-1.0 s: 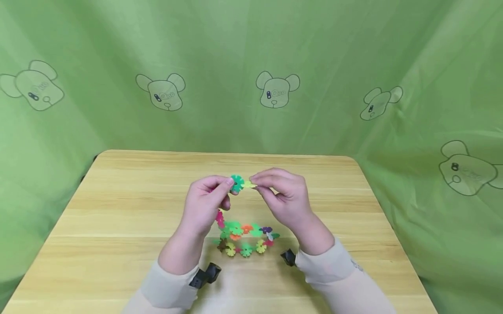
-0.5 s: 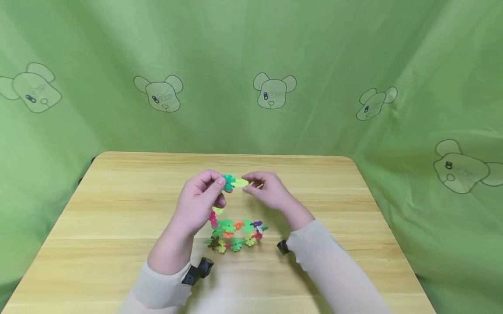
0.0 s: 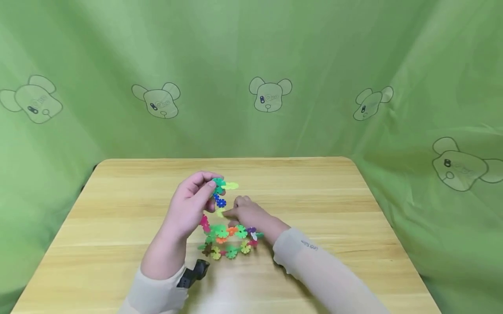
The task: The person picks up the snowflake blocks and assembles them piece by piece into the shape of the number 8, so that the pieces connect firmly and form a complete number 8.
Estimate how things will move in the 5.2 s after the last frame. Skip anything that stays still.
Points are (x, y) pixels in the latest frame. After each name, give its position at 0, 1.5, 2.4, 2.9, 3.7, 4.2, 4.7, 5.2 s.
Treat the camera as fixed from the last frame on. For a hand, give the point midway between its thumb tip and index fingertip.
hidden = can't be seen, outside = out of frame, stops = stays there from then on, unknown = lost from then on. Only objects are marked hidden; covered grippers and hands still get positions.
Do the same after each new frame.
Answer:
multicolored snowflake block chain: (223, 229) (230, 227) (222, 228) (218, 228) (228, 230) (234, 227) (233, 230) (236, 235)
yellow snowflake block: (220, 213) (252, 187) (236, 185) (232, 186) (235, 182) (241, 181) (243, 183) (236, 185)
blue snowflake block: (222, 203) (222, 203) (222, 203) (231, 206) (262, 214) (254, 186) (252, 187) (246, 190)
left hand: (231, 182) (250, 192) (242, 189) (236, 190) (241, 185) stops
right hand: (242, 218) (270, 185) (254, 186) (241, 209) (273, 210) (269, 187) (269, 190) (261, 189)

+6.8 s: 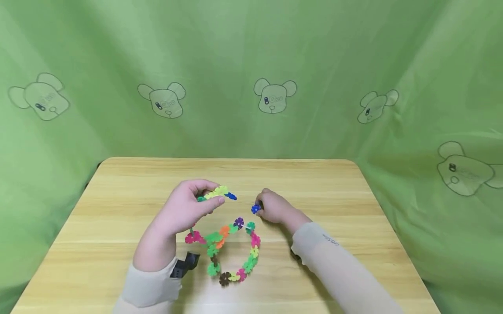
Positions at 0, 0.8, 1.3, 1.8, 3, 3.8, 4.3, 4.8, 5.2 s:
multicolored snowflake block chain: (217, 237) (237, 225) (241, 229) (225, 234) (220, 235) (234, 234) (242, 235) (243, 239) (248, 243)
yellow snowflake block: (222, 191) (226, 189) (228, 191) (207, 190) (203, 193) (211, 193) (217, 194) (218, 194) (221, 196)
blue snowflake block: (231, 196) (239, 191) (242, 193) (221, 191) (217, 191) (223, 188) (229, 189) (230, 190) (234, 192)
blue snowflake block: (256, 208) (255, 193) (254, 192) (233, 192) (227, 192) (233, 187) (240, 189) (241, 190) (245, 191)
blue snowflake block: hidden hidden hidden (213, 205) (236, 209) (263, 187) (255, 196) stops
left hand: (236, 195) (247, 192) (249, 195) (238, 190) (235, 192) (240, 187) (246, 190) (247, 192) (249, 194)
right hand: (268, 209) (271, 194) (265, 196) (263, 178) (245, 207) (274, 191) (266, 197) stops

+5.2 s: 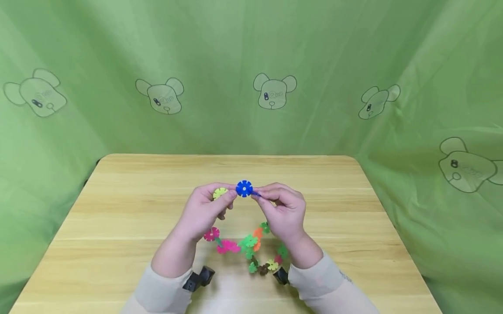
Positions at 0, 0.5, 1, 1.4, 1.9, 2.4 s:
multicolored snowflake block chain: (247, 241) (243, 212) (251, 207) (249, 209) (246, 212) (245, 215)
yellow snowflake block: (220, 194) (202, 181) (208, 188) (211, 195) (214, 196) (218, 196)
blue snowflake block: (233, 189) (215, 175) (220, 184) (222, 192) (222, 197) (225, 198)
blue snowflake block: (244, 188) (224, 170) (230, 181) (232, 190) (232, 193) (234, 195)
blue snowflake block: (256, 194) (237, 172) (241, 183) (242, 193) (242, 197) (243, 199)
left hand: (248, 191) (232, 175) (235, 184) (244, 189) (248, 199) (249, 203)
right hand: (266, 195) (273, 206) (273, 203) (267, 203) (263, 205) (261, 207)

